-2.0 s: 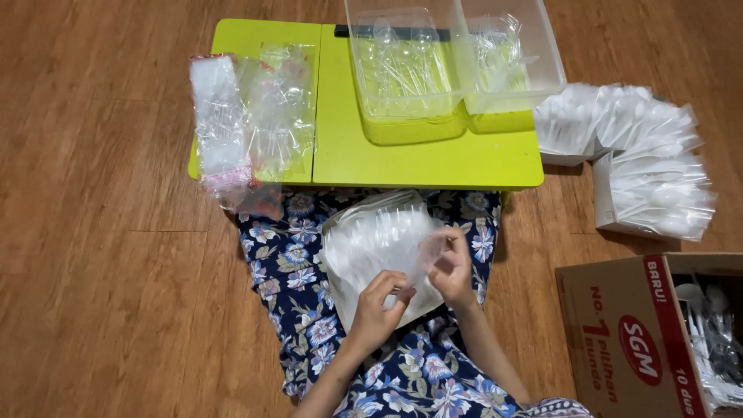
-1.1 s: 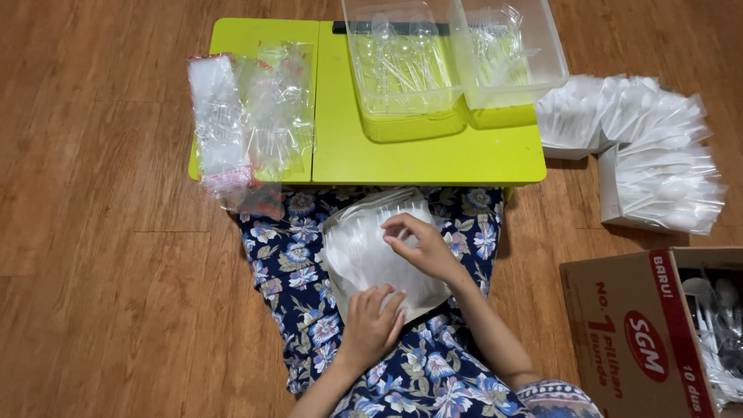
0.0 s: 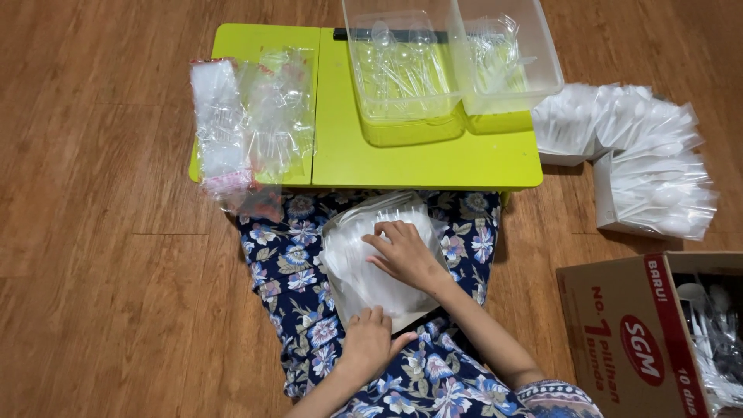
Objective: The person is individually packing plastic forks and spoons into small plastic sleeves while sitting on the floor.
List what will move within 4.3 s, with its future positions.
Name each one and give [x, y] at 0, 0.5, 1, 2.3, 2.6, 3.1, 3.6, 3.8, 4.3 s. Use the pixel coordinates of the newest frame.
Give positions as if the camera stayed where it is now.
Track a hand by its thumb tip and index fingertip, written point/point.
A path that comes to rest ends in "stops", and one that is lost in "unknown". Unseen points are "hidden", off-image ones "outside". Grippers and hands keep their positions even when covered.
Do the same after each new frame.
left hand: [415, 333]/[381, 323] [414, 333]/[398, 316] [424, 331]/[396, 318] [450, 324]/[417, 318] [439, 324]/[414, 313] [415, 309]/[413, 308] [410, 321]/[397, 316] [413, 325]/[391, 320] [385, 289]/[381, 290]
right hand: [370, 256]/[365, 236] [367, 260]/[364, 239] [367, 261]/[365, 240] [367, 266]/[363, 241] [367, 267]/[363, 241] [366, 267]/[362, 243] [364, 265]/[359, 240] [364, 264]/[359, 240] [370, 223]/[373, 201]

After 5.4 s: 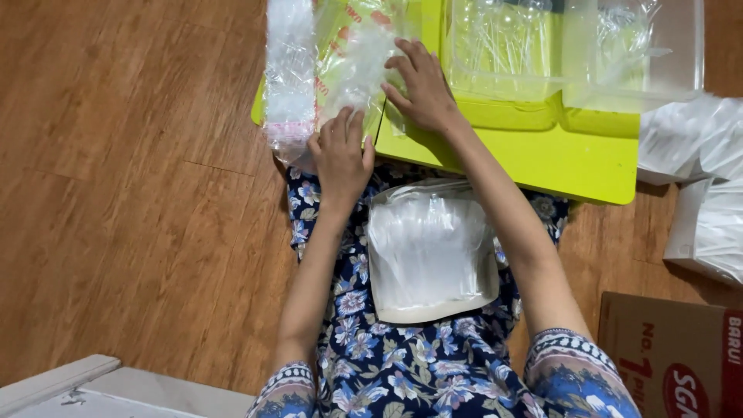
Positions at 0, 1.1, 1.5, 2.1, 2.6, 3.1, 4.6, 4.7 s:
bunch of clear sleeved cutlery: [360, 72] [402, 151] [410, 143] [433, 253] [394, 248] [389, 259] [429, 266] [428, 262]
left hand: [367, 140]/[358, 110] [377, 185]/[335, 155] [434, 209]/[394, 154] [429, 311]/[431, 283] [386, 259]/[395, 224] [396, 275]/[399, 241] [428, 286]/[429, 271] [422, 288]/[424, 276]
right hand: [383, 87]/[390, 67] [382, 140]/[381, 121] [407, 204]/[416, 161] [441, 263]/[448, 228] [494, 249]/[513, 198] [470, 263]/[480, 226] [455, 297]/[447, 248] [444, 280]/[452, 254]

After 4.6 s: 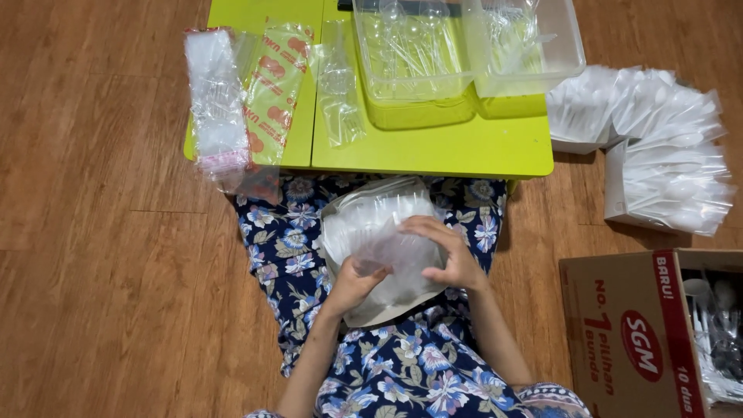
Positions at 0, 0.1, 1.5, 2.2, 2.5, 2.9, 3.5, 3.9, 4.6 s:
left hand: [395, 273]/[393, 258] [390, 275]/[389, 264] [352, 253]/[346, 239] [356, 249]/[323, 236] [360, 258]/[321, 236] [412, 274]/[415, 239] [415, 270]/[417, 235] [419, 270]/[425, 239] [425, 265]/[429, 232]
right hand: [415, 278]/[401, 233] [404, 264]/[407, 237] [414, 206]/[424, 173] [415, 212]/[434, 174] [409, 238]/[435, 195] [419, 221]/[439, 179] [436, 196]/[439, 193] [439, 205]/[430, 177] [426, 166]/[430, 165]

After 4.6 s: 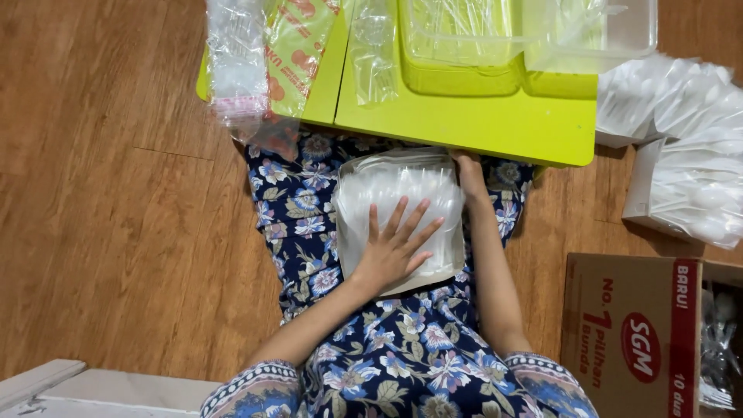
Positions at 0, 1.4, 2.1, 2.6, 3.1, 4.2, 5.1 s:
small bunch of clear sleeved forks: [375, 46] [375, 46] [375, 46] [375, 46] [375, 46] [373, 101] [426, 311]
left hand: [433, 251]/[444, 220] [379, 158]/[373, 167] [375, 160]/[377, 161] [370, 160]/[375, 151] [370, 163]/[375, 153] [366, 138]/[388, 108] [386, 272]/[408, 281]
right hand: [449, 148]/[451, 147] [438, 174]/[450, 191] [435, 160]/[441, 159] [438, 160]/[453, 153] [455, 167]/[458, 165] [505, 200]/[494, 188] [439, 297]/[404, 273]

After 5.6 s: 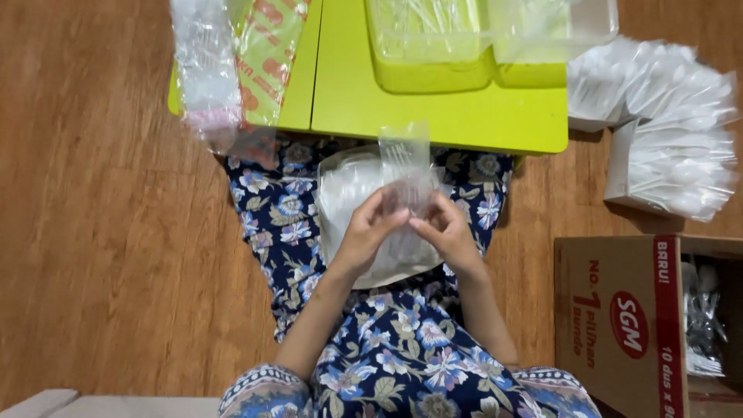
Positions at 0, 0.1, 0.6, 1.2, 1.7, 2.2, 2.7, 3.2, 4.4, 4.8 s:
small bunch of clear sleeved forks: [406, 189] [404, 187] [396, 197] [319, 184] [329, 187] [337, 197] [377, 212] [386, 215] [395, 220] [350, 213]
left hand: [408, 215]/[405, 183] [409, 210]/[403, 181] [407, 215]/[395, 182] [322, 188]/[320, 169] [327, 192]/[329, 177] [332, 203]/[338, 187] [378, 224]/[382, 214] [404, 233]/[405, 221] [384, 230]/[374, 213] [344, 228]/[343, 214]
right hand: [405, 224]/[415, 215] [403, 216]/[414, 203] [409, 214]/[423, 168] [426, 208]/[421, 172] [455, 174]/[455, 154] [418, 190]/[414, 156] [441, 203]/[438, 182] [401, 224]/[409, 199] [466, 186]/[478, 149] [423, 194]/[443, 162]

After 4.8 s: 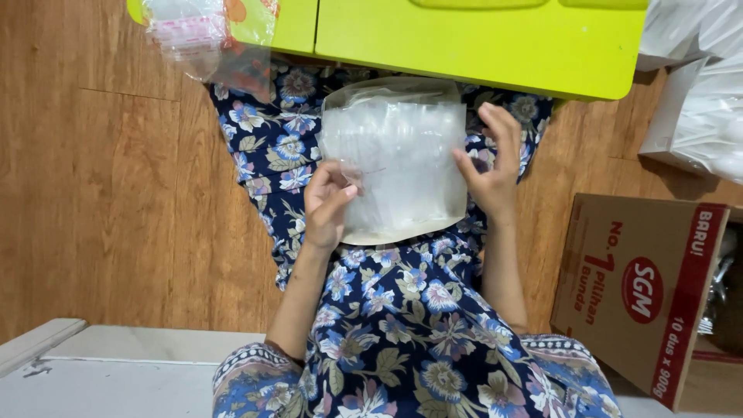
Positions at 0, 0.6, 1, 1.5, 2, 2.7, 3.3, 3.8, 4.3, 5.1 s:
bunch of clear sleeved cutlery: [186, 19] [186, 19] [186, 19] [186, 19] [186, 19] outside outside [492, 297] [449, 245] [426, 244]
left hand: [355, 186]/[353, 167] [376, 176]/[364, 154] [349, 196]/[336, 169] [348, 193]/[300, 138] [373, 171]/[296, 117] outside outside [413, 257]/[464, 255] [446, 233]/[446, 185] [424, 223]/[415, 197]
right hand: [450, 147]/[479, 108] [435, 168]/[466, 118] [450, 165]/[478, 120] [442, 145]/[475, 98] [424, 145]/[462, 90] [468, 143]/[468, 119] [451, 164]/[450, 142] [434, 231]/[427, 200] [411, 224]/[421, 194] [418, 223]/[443, 175]

